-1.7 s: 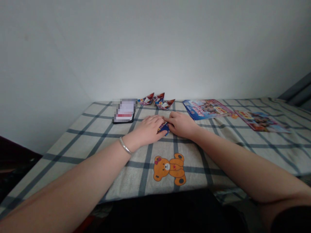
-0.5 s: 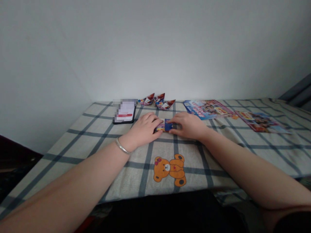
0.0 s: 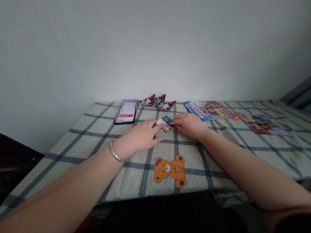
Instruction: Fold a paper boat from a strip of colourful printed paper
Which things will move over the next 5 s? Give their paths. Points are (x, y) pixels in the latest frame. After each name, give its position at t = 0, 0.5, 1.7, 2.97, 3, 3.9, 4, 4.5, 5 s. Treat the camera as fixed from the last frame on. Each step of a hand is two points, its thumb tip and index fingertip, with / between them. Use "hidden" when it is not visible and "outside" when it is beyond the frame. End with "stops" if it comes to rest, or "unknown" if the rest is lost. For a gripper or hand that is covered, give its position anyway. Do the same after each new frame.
colourful folded printed paper: (165, 124) (165, 124) (163, 122) (166, 129) stops
left hand: (162, 139)/(163, 125) (161, 144)/(165, 133) (158, 133)/(157, 128) (161, 134)/(162, 124) (160, 134)/(162, 123) (162, 134)/(159, 132) (162, 134)/(159, 132) (159, 132)/(157, 132) (161, 134)/(160, 133)
right hand: (175, 125)/(170, 125) (175, 125)/(170, 125) (167, 133)/(161, 130) (175, 130)/(169, 125) (175, 130)/(169, 124) (172, 137)/(165, 130) (171, 137)/(164, 130) (170, 135)/(164, 131) (172, 133)/(168, 134)

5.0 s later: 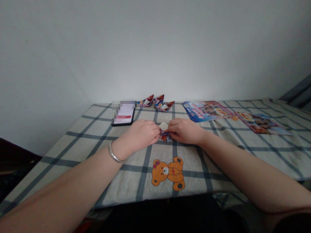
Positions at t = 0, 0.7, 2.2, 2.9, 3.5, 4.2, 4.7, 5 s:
colourful folded printed paper: (164, 132) (166, 133) (166, 132) (166, 131) (165, 130) (161, 126) stops
left hand: (159, 135)/(158, 134) (158, 133)/(155, 135) (162, 131)/(157, 133) (162, 129)/(160, 124) (162, 128)/(162, 125) (161, 126)/(161, 121) (163, 124)/(162, 125) (163, 125)/(160, 130)
right hand: (171, 134)/(167, 135) (174, 130)/(173, 131) (168, 130)/(169, 132) (170, 125)/(171, 127) (169, 126)/(167, 127) (169, 126)/(168, 128) (167, 123)/(170, 125) (167, 123)/(170, 122)

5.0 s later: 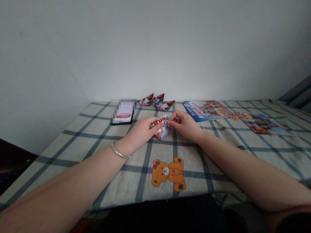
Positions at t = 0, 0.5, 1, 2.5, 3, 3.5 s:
colourful folded printed paper: (162, 127) (163, 128) (167, 125) (163, 132) stops
left hand: (163, 124)/(160, 129) (163, 124)/(157, 131) (160, 122)/(158, 122) (162, 124)/(159, 127) (161, 125)/(160, 128) (158, 127)/(161, 124)
right hand: (167, 123)/(170, 122) (167, 122)/(169, 118) (169, 117)/(172, 116) (165, 125)/(165, 122) (167, 129)/(169, 128) (170, 128)/(170, 128)

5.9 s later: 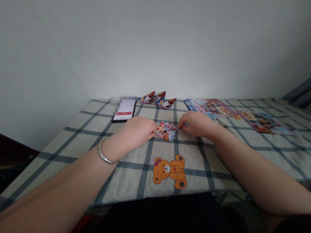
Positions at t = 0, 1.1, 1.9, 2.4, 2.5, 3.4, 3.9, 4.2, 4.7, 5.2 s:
left hand: (156, 133)/(153, 134) (162, 130)/(158, 131) (160, 125)/(156, 128) (159, 124)/(156, 126) (159, 125)/(158, 122) (153, 129)/(160, 132) (160, 131)/(163, 130) (160, 129)/(156, 132) (159, 127)/(164, 120) (158, 127)/(163, 121)
right hand: (184, 126)/(179, 129) (169, 131)/(166, 130) (169, 121)/(169, 121) (169, 121)/(169, 119) (169, 121)/(168, 119) (173, 121)/(167, 119) (179, 120)/(171, 119) (174, 121)/(172, 122) (170, 130)/(167, 121) (170, 129)/(167, 121)

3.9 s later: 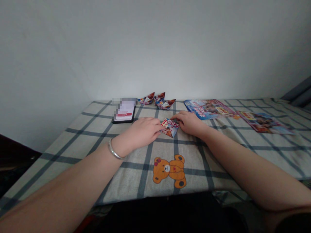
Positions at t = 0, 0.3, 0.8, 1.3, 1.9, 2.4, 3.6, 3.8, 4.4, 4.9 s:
colourful folded printed paper: (170, 127) (165, 128) (164, 129) (161, 132) (162, 125) (164, 121) (163, 127) stops
left hand: (160, 132)/(163, 130) (160, 130)/(156, 132) (159, 127)/(163, 121) (158, 128)/(163, 121) (158, 119)/(162, 115) (154, 122)/(159, 122) (162, 134)/(160, 131) (160, 133)/(158, 132) (159, 133)/(165, 127) (162, 134)/(160, 126)
right hand: (179, 120)/(171, 119) (174, 122)/(171, 122) (169, 130)/(166, 122) (170, 129)/(166, 121) (168, 135)/(164, 125) (176, 122)/(174, 122) (170, 135)/(164, 130) (170, 136)/(163, 127) (170, 131)/(166, 129) (169, 135)/(163, 126)

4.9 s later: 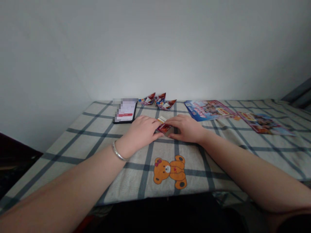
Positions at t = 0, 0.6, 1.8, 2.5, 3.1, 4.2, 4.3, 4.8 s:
left hand: (162, 135)/(160, 126) (165, 140)/(162, 129) (162, 130)/(162, 126) (163, 130)/(164, 129) (166, 133)/(166, 131) (167, 133)/(167, 131) (166, 133)/(166, 132) (165, 132)/(164, 130)
right hand: (169, 136)/(164, 126) (169, 134)/(165, 131) (169, 127)/(171, 128) (169, 126)/(167, 125) (168, 132)/(170, 129) (170, 129)/(169, 127) (172, 128)/(169, 127) (174, 133)/(169, 136)

